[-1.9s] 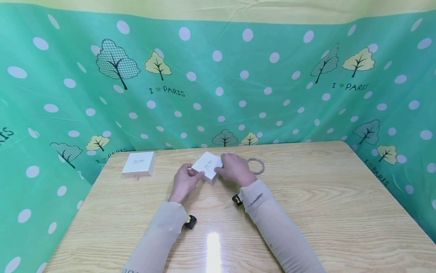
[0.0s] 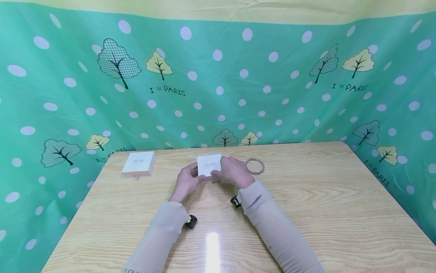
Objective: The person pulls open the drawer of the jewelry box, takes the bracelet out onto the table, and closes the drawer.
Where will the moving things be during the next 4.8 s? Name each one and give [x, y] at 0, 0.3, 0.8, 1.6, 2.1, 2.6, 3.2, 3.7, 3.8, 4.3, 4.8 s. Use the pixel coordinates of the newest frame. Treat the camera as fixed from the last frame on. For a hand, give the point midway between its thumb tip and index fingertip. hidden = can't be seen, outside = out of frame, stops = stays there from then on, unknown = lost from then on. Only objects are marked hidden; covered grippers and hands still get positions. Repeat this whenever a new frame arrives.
left hand: [199, 170] [197, 169] [197, 169] [197, 169] [197, 169] [198, 168] [185, 169] [169, 170] [166, 170] [148, 167] [128, 163]
right hand: [214, 173] [214, 175] [214, 175] [213, 175] [214, 175] [214, 172] [209, 166] [194, 172] [190, 174] [177, 176] [164, 178]

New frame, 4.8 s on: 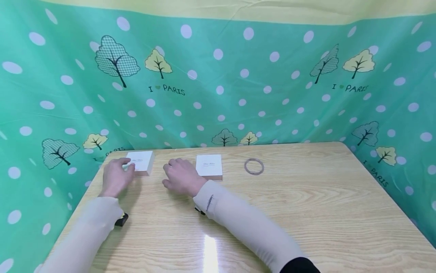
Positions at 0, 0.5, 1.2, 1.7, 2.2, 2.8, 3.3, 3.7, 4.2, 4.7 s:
white square jewelry box: [138, 163] [139, 163] [139, 163] [139, 163] [140, 164] [142, 165] [144, 167] [145, 168] [146, 170] [148, 172]
left hand: [126, 162] [126, 157] [127, 153] [129, 155] [129, 156] [132, 158] unknown
right hand: [163, 178] [152, 180] [139, 183] [139, 184] [139, 184] [142, 186] [143, 188] [145, 189] [147, 190] [149, 192]

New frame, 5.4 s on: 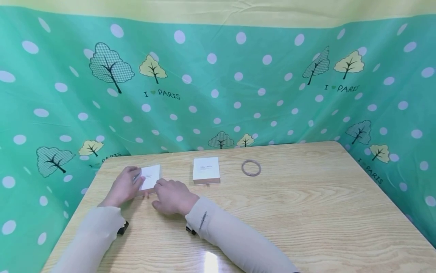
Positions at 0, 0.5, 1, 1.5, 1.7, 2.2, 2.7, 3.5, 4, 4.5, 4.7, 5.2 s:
white square jewelry box: [147, 179] [150, 181] [152, 183] [155, 185] [156, 185] [158, 186] [160, 187] [162, 188] [163, 189] [164, 191] stops
left hand: [137, 174] [139, 175] [142, 178] [145, 179] [146, 180] [149, 182] [150, 183] [152, 185] [153, 185] [155, 187] stops
right hand: [150, 199] [153, 201] [157, 201] [160, 203] [162, 203] [164, 205] [166, 207] [168, 207] [170, 208] [172, 210] stops

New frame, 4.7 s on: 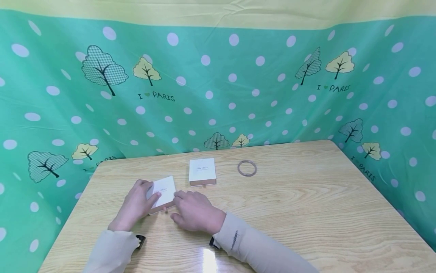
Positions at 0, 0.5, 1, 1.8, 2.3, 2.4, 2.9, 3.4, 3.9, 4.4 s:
white square jewelry box: [161, 193] [163, 194] [165, 195] [167, 196] [168, 196] [168, 196] [168, 196] [169, 197] [171, 198] [173, 199]
left hand: [151, 190] [153, 190] [154, 191] [156, 192] [157, 193] [157, 193] [156, 191] [157, 193] [160, 195] [162, 198]
right hand: [169, 212] [171, 211] [173, 209] [176, 208] [178, 210] [178, 211] [174, 210] [178, 213] [182, 212] [183, 210]

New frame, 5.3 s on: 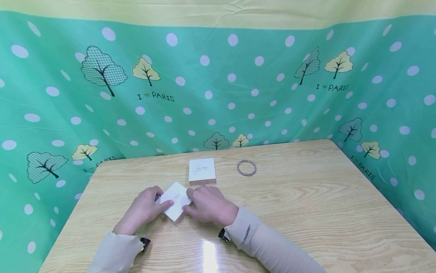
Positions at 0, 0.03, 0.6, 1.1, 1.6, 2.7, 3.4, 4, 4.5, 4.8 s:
white square jewelry box: [176, 201] [176, 201] [178, 203] [181, 203] [183, 203] [190, 203] [196, 202] [200, 201] stops
left hand: [164, 202] [164, 202] [167, 204] [168, 206] [171, 207] [179, 209] [183, 209] [187, 206] stops
right hand: [184, 207] [184, 207] [186, 205] [187, 203] [188, 197] [192, 195] [196, 196] [201, 197] stops

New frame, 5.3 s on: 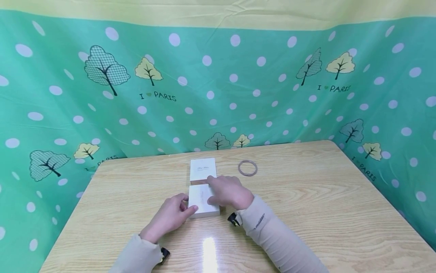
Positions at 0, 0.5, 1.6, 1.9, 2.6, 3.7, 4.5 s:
right hand: [206, 195] [207, 189] [220, 201] stops

